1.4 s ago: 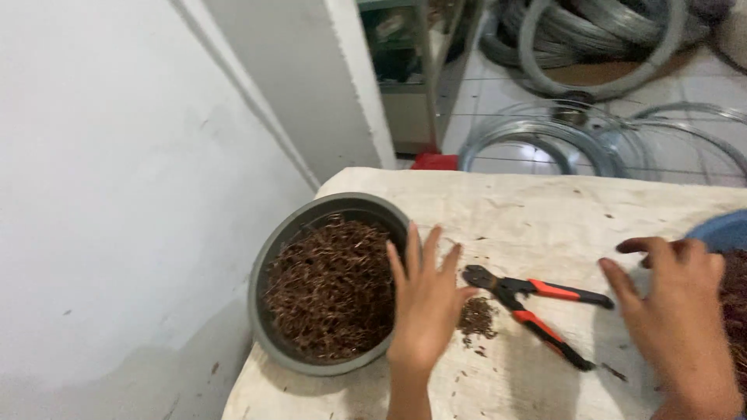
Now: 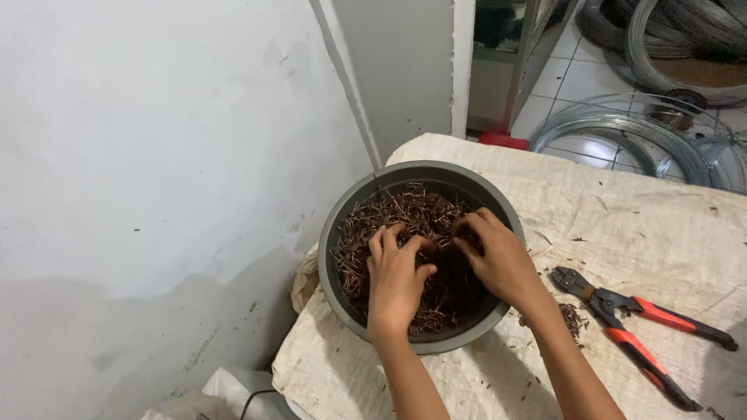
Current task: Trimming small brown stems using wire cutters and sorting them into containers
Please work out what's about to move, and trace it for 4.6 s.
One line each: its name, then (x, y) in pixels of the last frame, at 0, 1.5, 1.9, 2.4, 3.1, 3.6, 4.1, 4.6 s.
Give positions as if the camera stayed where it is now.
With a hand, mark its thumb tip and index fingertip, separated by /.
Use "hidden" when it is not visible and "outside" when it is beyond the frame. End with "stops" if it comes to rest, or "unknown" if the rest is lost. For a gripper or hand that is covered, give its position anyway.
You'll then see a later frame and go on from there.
small curved brown stem: hidden hidden hidden hidden (451, 237) (453, 235) (472, 223) (626, 272)
left hand: (436, 267)/(430, 248) (436, 248)/(433, 237) (444, 251)/(436, 244) (456, 260)/(448, 258) (438, 249)/(432, 244) (440, 247)/(431, 244) (454, 251)/(439, 251) (592, 281)/(586, 259)
right hand: (454, 241)/(455, 230) (455, 241)/(450, 242) (456, 239)/(451, 239) (466, 229)/(455, 228) (457, 238)/(448, 229) (460, 236)/(452, 229) (477, 226)/(473, 218) (647, 273)/(635, 268)

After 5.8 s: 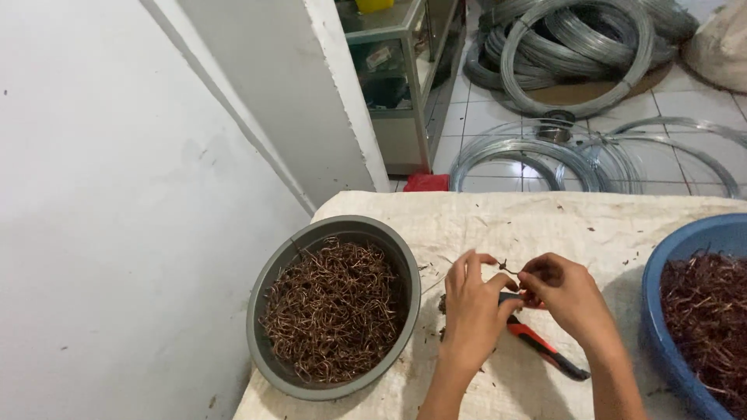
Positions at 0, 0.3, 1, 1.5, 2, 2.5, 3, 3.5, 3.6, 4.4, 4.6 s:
red and black wire cutters: (517, 310) (517, 310) (517, 310) (517, 310) (517, 310) (517, 310) (519, 310) (522, 280) (524, 278) (545, 281) (534, 288)
small curved brown stem: (510, 271) (507, 283) (531, 279) (525, 277) (526, 287) (513, 288) (510, 288) (511, 291) (507, 288) (488, 271) (492, 276)
left hand: (518, 302)/(507, 286) (514, 302)/(508, 294) (523, 295)/(515, 292) (519, 292)/(513, 289) (520, 302)/(512, 301) (503, 307)/(501, 302) (501, 303)/(497, 303) (500, 302)/(497, 301) (495, 303)/(494, 294) (477, 284)/(475, 282) (479, 284)/(481, 284)
right hand: (520, 275)/(520, 277) (517, 283)/(512, 288) (528, 278)/(523, 284) (523, 280)/(520, 285) (534, 276)/(529, 277) (534, 279)/(535, 276) (516, 332)/(543, 298) (536, 304)/(547, 314) (531, 305)/(542, 314) (547, 315)/(553, 303) (545, 312)/(559, 300)

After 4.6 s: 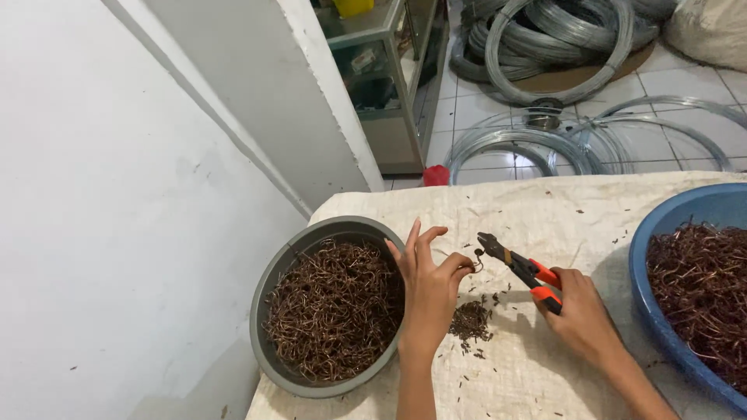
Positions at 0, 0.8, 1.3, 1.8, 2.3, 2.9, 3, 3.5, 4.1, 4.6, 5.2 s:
red and black wire cutters: (525, 271) (518, 271) (514, 272) (524, 276) (525, 267) (507, 285) stops
small curved brown stem: (479, 260) (470, 253) (469, 254) (478, 257) (460, 260) (462, 265) (470, 263) (634, 295) hidden hidden hidden
left hand: (466, 269)/(468, 268) (453, 261)/(461, 257) (459, 261)/(462, 260) (467, 263)/(470, 267) (456, 267)/(456, 265) (461, 267)/(458, 264) (468, 268)/(462, 266) (639, 311)/(635, 286) (532, 255)/(536, 250) (463, 259)/(465, 251) (459, 263)/(460, 253)
right hand: (536, 293)/(549, 280) (529, 292)/(542, 275) (523, 292)/(536, 274) (534, 297)/(548, 298) (543, 301)/(555, 290) (482, 285)/(478, 246) (477, 277)/(467, 262) (656, 301)/(641, 285) (647, 292)/(651, 266) (496, 316)/(483, 306) (492, 298)/(488, 281)

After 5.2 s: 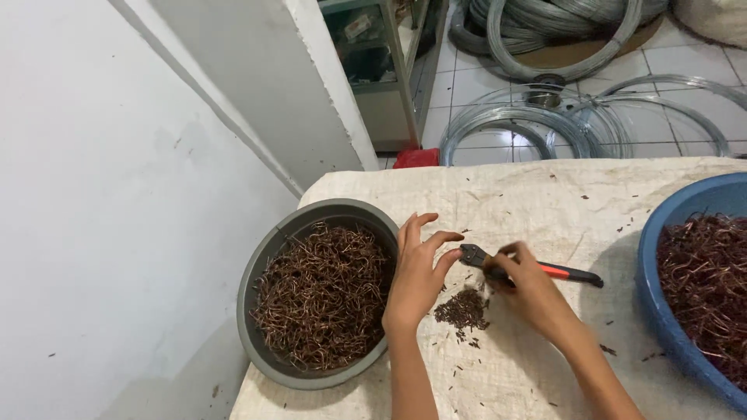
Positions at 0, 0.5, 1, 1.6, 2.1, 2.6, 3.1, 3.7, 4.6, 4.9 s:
red and black wire cutters: (502, 272) (502, 272) (502, 272) (502, 272) (502, 272) (502, 272) (512, 274) (507, 245) (524, 243) (518, 247)
small forked brown stem: (491, 268) (509, 259) (506, 259) (506, 251) (505, 253) (505, 257) (506, 237) (481, 227) (476, 215) (485, 217)
left hand: (461, 252)/(462, 241) (478, 267)/(470, 253) (476, 259)/(471, 259) (480, 273)/(482, 247) (497, 281)/(496, 277) (501, 279)/(499, 276) (504, 252)/(504, 256) (491, 242)/(480, 244) (479, 237)/(479, 239) (485, 237)/(485, 240)
right hand: (492, 286)/(488, 268) (506, 266)/(509, 255) (502, 270)/(511, 259) (504, 265)/(514, 247) (512, 255)/(511, 254) (510, 257)/(512, 255) (516, 309)/(542, 263) (523, 271)/(528, 253) (515, 263)/(517, 245) (522, 269)/(532, 237)

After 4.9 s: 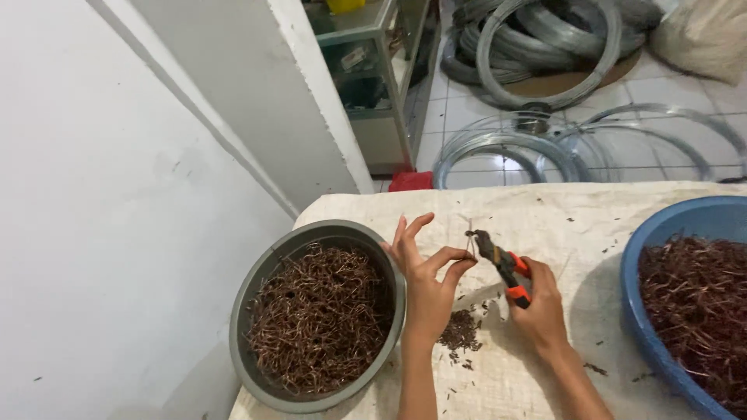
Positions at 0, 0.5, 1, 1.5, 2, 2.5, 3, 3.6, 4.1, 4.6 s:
red and black wire cutters: (507, 268) (508, 268) (506, 268) (517, 284) (512, 279) (508, 296) (508, 310) stops
small forked brown stem: (470, 239) (479, 243) (479, 244) (475, 260) (469, 265) (462, 278) (590, 299) hidden hidden hidden
left hand: (471, 259)/(471, 262) (477, 264)/(479, 268) (477, 265)/(478, 267) (474, 278)/(472, 276) (472, 279)/(465, 279) (465, 291)/(458, 290) (596, 319)/(586, 309) (562, 359)/(549, 319) (366, 313)/(352, 292) (349, 333)/(332, 312)
right hand: (511, 290)/(520, 259) (510, 286)/(521, 257) (512, 291)/(514, 266) (524, 316)/(532, 301) (531, 314)/(537, 303) (516, 330)/(553, 296) (592, 315)/(588, 295) (605, 313)/(603, 288) (392, 298)/(387, 290) (356, 291)/(347, 288)

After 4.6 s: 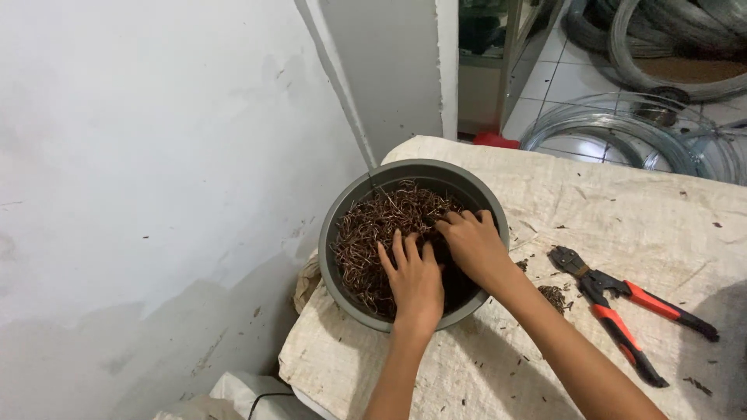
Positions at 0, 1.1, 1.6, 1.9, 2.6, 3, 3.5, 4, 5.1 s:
red and black wire cutters: (605, 289) (605, 289) (605, 289) (605, 289) (605, 289) (605, 289) (605, 289) (605, 289) (612, 258)
thin knotted brown stem: hidden (554, 242) (625, 259) (625, 252) (632, 251) (633, 248) (629, 254) (627, 266) (605, 273)
left hand: (439, 273)/(428, 248) (560, 249)/(548, 240) (625, 267)/(618, 263) (626, 258)/(620, 260) (633, 258)/(633, 263) (633, 258)/(642, 241) (638, 264)/(636, 261) (614, 280)/(611, 272) (608, 288)/(600, 282)
right hand: (451, 236)/(441, 230) (558, 254)/(561, 231) (626, 280)/(626, 261) (631, 278)/(631, 270) (630, 278)/(631, 257) (635, 276)/(631, 266) (626, 282)/(632, 269) (637, 274)/(641, 264) (623, 307)/(627, 291)

